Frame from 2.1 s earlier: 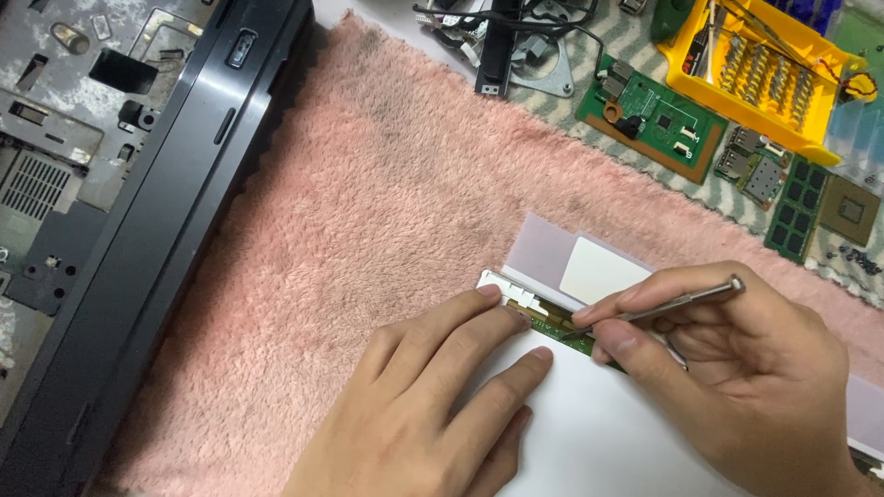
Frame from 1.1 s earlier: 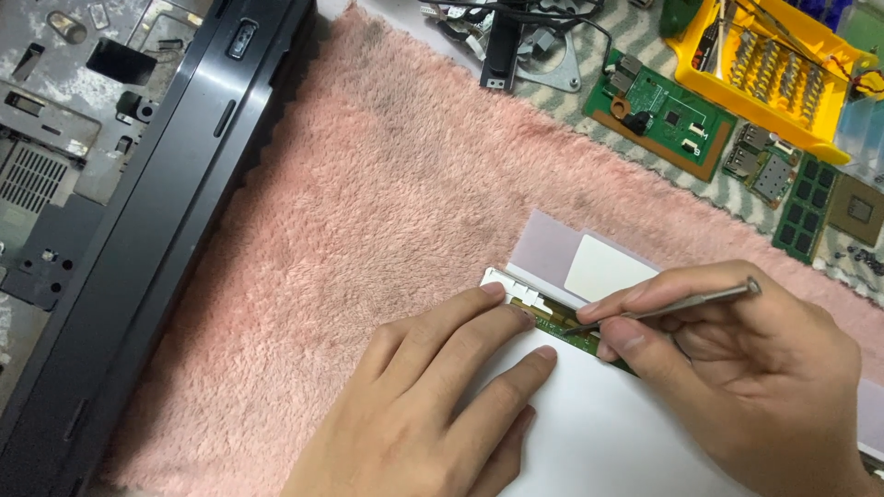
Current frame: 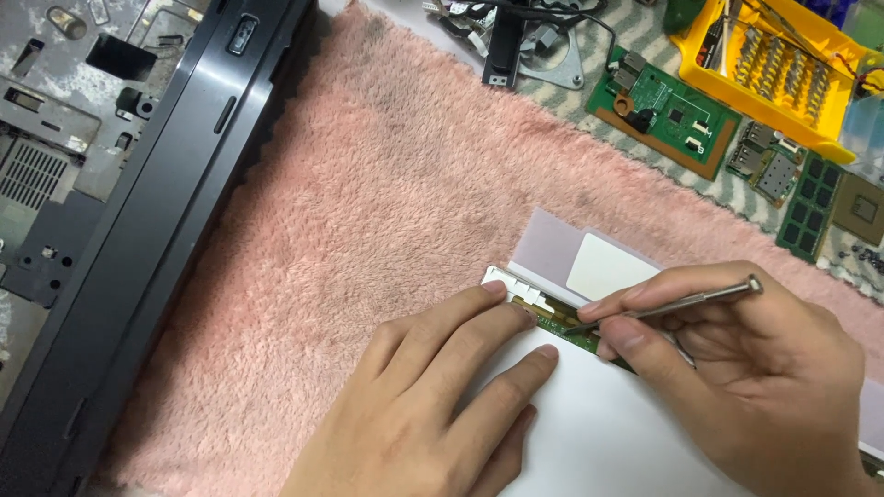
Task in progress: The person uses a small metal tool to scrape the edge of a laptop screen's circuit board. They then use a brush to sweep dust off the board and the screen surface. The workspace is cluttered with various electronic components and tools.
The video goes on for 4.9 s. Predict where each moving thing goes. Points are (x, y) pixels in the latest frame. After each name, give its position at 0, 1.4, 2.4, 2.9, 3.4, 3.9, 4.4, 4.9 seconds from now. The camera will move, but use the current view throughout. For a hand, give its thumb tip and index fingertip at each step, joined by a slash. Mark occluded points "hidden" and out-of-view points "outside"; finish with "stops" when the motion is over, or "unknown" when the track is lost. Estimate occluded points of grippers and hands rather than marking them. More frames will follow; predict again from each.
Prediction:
small silver screwdriver: (662, 309) (663, 307) (661, 309) (660, 313) (661, 314) (674, 382) (670, 393) (671, 396)
right hand: (608, 325)/(626, 301) (610, 324)/(626, 296) (605, 329)/(619, 304) (604, 330)/(620, 302) (606, 329)/(618, 307) (624, 378)/(606, 348) (612, 389)/(596, 348) (615, 397)/(597, 345)

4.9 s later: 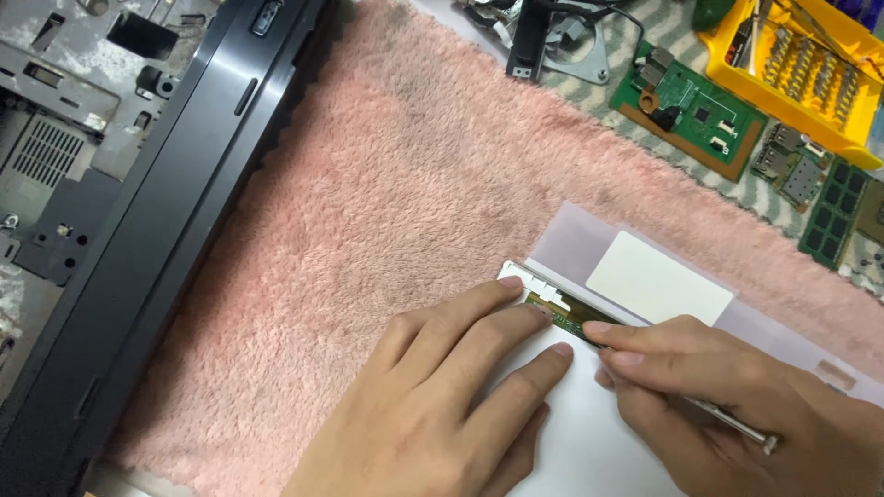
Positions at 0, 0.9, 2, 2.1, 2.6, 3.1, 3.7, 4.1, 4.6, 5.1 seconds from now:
small silver screwdriver: (689, 400) (703, 301) (631, 263) (630, 266) (632, 269) (633, 267) (639, 258) (635, 268) (637, 272) (643, 272)
right hand: (630, 400)/(614, 346) (635, 331)/(688, 212) (610, 307)/(642, 161) (607, 311)/(638, 164) (610, 312)/(636, 172) (613, 313)/(639, 170) (614, 303)/(643, 160) (612, 315)/(637, 171) (615, 316)/(638, 180) (620, 317)/(637, 188)

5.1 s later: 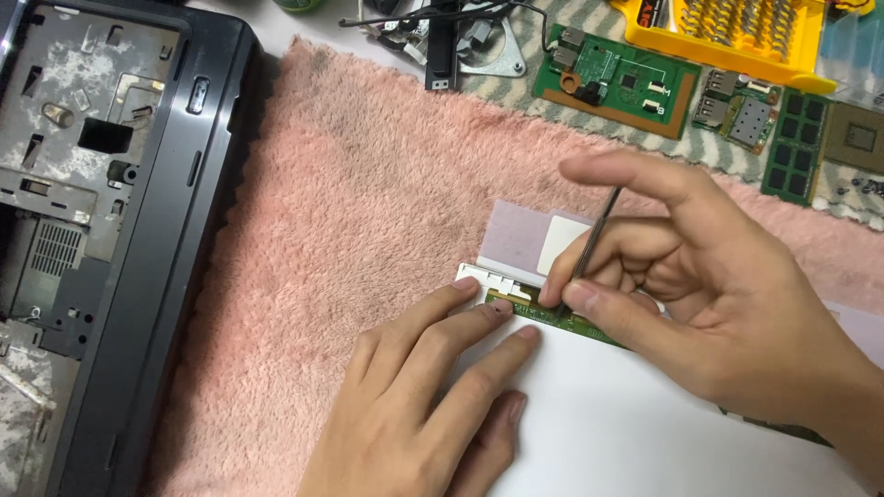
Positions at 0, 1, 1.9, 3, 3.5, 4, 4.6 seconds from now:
small silver screwdriver: (588, 250) (601, 252) (660, 282) outside outside outside outside
left hand: (519, 390)/(532, 338) (518, 391)/(524, 317) (478, 412)/(449, 411) outside outside outside outside
right hand: (577, 298)/(565, 170) (588, 292)/(571, 168) (655, 307)/(598, 182) outside outside outside outside

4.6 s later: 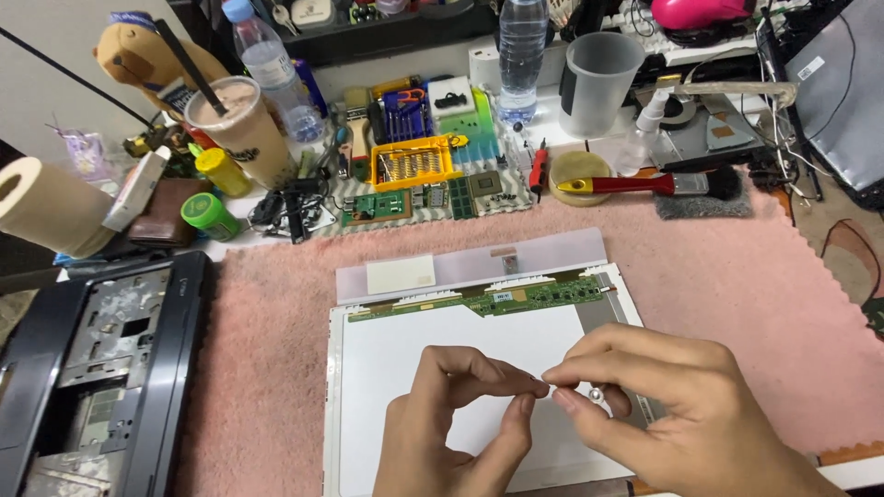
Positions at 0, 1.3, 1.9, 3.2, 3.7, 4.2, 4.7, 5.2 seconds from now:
small silver screwdriver: (597, 393) (571, 401) (607, 405) outside (674, 147) (706, 298) stops
red and gold handled brush: (649, 185) (649, 185) (649, 185) (649, 185) (649, 185) (649, 185) (759, 156) (641, 258)
left hand: (528, 404)/(491, 389) (542, 411)/(524, 396) (539, 416)/(517, 405) unknown
right hand: (560, 397)/(549, 382) (559, 384)/(553, 388) (568, 398)/(566, 386) (616, 11)/(639, 16) (654, 65)/(647, 75) (684, 199)/(673, 166) (661, 211)/(676, 199) (592, 270)/(604, 286)

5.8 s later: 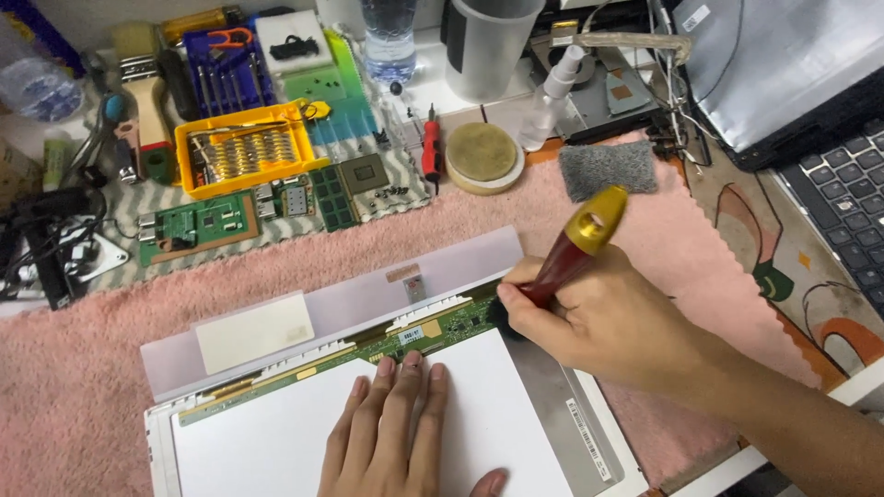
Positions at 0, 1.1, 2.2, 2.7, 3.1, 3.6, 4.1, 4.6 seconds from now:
red and gold handled brush: (558, 265) (549, 251) (523, 286) (555, 262) (620, 257) (566, 248) (618, 238) (630, 301)
right hand: (501, 291)/(519, 319) (493, 285)/(518, 318) (449, 308)/(458, 325) (479, 310)/(492, 345) (517, 290)/(544, 337) (503, 287)/(527, 319) (518, 272)/(520, 290) (528, 307)/(493, 277)

